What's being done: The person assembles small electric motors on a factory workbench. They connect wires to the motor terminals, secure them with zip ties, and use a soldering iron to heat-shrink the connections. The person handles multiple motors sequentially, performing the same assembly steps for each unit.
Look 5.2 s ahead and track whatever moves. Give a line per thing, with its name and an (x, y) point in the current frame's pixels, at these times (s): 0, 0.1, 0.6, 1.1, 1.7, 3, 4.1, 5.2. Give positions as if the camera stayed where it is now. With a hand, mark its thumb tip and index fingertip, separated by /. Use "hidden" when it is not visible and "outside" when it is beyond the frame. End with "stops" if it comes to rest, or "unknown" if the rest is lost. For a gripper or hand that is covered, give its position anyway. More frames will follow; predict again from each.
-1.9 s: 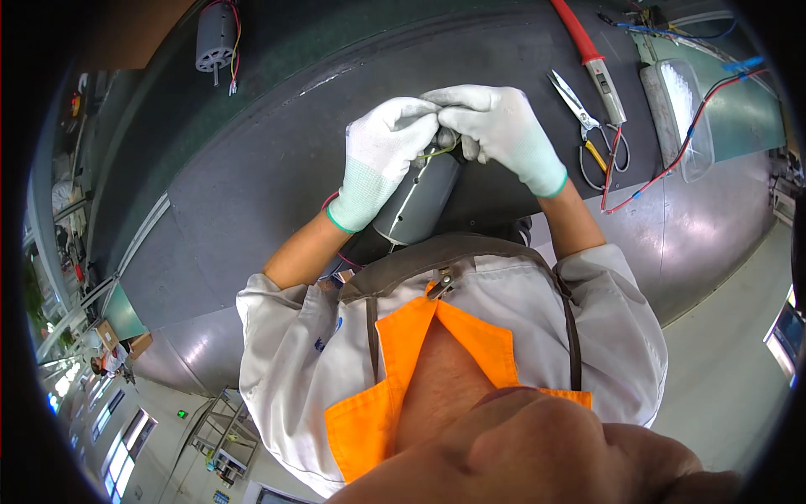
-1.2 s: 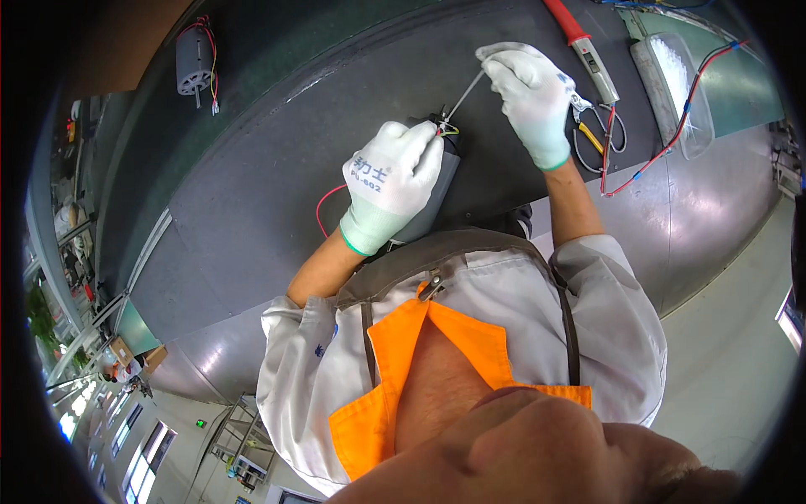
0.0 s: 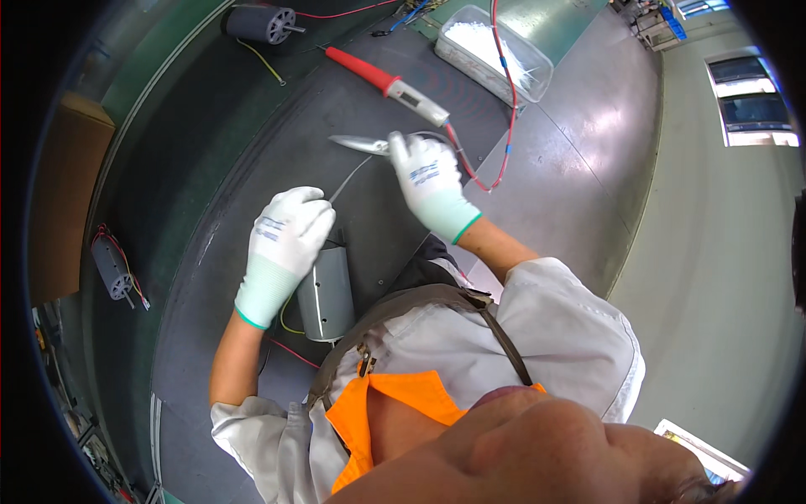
grey cylindrical motor with wires: (325, 290) (155, 183) stops
scissors with yellow grip: (378, 147) (366, 163) (400, 200) (363, 224) (383, 150) stops
red and grey probe tool: (390, 86) (390, 86) (390, 86) (390, 86) (390, 86) (390, 86) (390, 86) (295, 137)
blue test lead with black clip: (409, 16) (409, 16) (409, 16) (409, 16) (409, 16) (371, 168) (362, 136) (342, 153)
white zip tie: (349, 178) (292, 170) (280, 202) (282, 198) hidden hidden hidden hidden
left hand: (325, 218)/(323, 204) (308, 208)/(319, 203) (259, 185)/(293, 182) (261, 179)/(293, 179) (276, 340)/(247, 309) (242, 215)/(267, 194) (248, 206)/(265, 181) (244, 213)/(258, 188)
right hand: (410, 167)/(404, 142) (402, 183)/(388, 159) (413, 225)/(399, 190) (390, 251)/(368, 202) (370, 246)/(378, 243) (344, 239)/(344, 244) (303, 187)/(290, 183) (310, 136)/(300, 126)

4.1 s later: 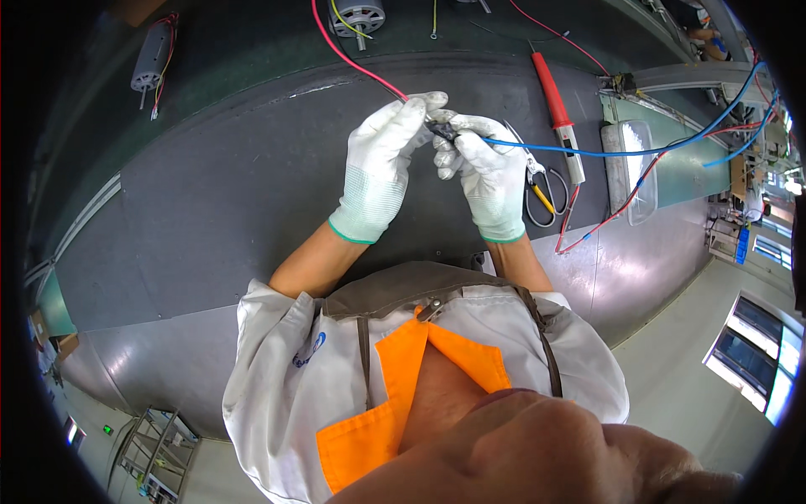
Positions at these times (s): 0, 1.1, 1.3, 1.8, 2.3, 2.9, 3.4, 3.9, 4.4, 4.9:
grey cylindrical motor with wires: outside outside outside outside outside outside (401, 171) (354, 164) (362, 182) (387, 193)
red and grey probe tool: (560, 122) (453, 84) (501, 99) (589, 130) stops
blue test lead with black clip: (535, 147) (499, 141) (497, 138) (507, 152) (639, 105) stops
left hand: (407, 104)/(435, 99) (382, 103)/(411, 96) (385, 105)/(411, 99) (392, 102)/(418, 111) (387, 73)/(391, 45) (409, 80)/(410, 76) (398, 149)/(390, 103) (347, 120)/(355, 170) (361, 128)/(353, 162) (412, 165)/(379, 168)
right hand: (463, 137)/(451, 122) (472, 97)/(469, 82) (516, 118)/(516, 95) (491, 157)/(454, 139) (486, 22)/outside (408, 35)/(374, 14) (445, 160)/(438, 115) (350, 277)/(349, 266) (617, 123)/(617, 118) (631, 134)/(633, 131)

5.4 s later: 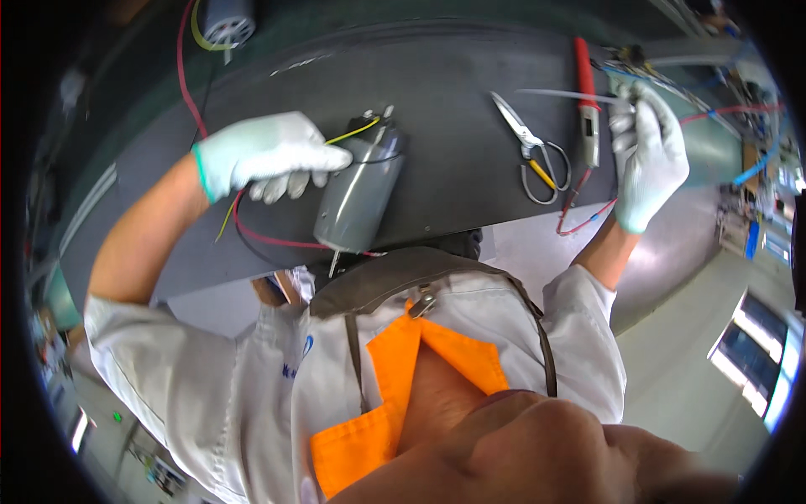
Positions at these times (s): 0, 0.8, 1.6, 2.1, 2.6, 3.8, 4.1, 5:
grey cylindrical motor with wires: (360, 189) (352, 202) (363, 202) (381, 205) (395, 197) (382, 208) stops
scissors with yellow grip: (529, 141) (529, 141) (529, 141) (529, 141) (529, 141) (528, 162) (533, 170) (520, 151)
white zip tie: (569, 94) (338, 165) (387, 123) (408, 126) (428, 108) (471, 96) (426, 102) (335, 256)
left hand: (345, 159)/(309, 182) (326, 128)/(329, 154) (366, 132)/(373, 128) (392, 144)/(397, 123) (392, 154)/(393, 139) (437, 142)/(442, 138) (428, 84)/(444, 99) (276, 275)/(313, 230)
right hand: (638, 103)/(630, 87) (383, 176)/(370, 159) (405, 119)/(394, 91) (427, 133)/(417, 120) (453, 83)/(443, 85) (534, 206)/(540, 173) (527, 216)/(537, 169) (517, 170)/(532, 134)

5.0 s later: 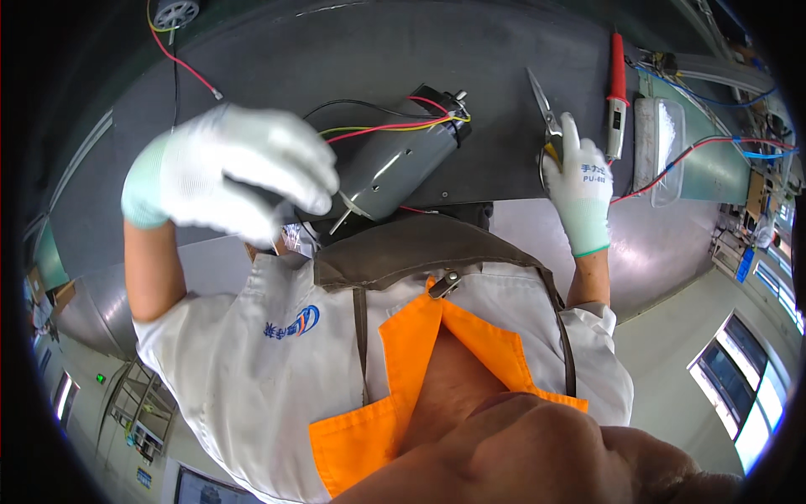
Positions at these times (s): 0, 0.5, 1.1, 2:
grey cylindrical motor with wires: (401, 160) (438, 22) outside outside
scissors with yellow grip: (553, 130) (574, 123) stops
blue test lead with black clip: (674, 83) (674, 83) (707, 96) (600, 115)
left hand: (279, 217)/(328, 172) outside (420, 52)/(440, 57) (472, 25)/(490, 40)
right hand: (541, 151)/(563, 117) (464, 25)/(456, 26) (683, 85)/(680, 75) (520, 95)/(510, 79)

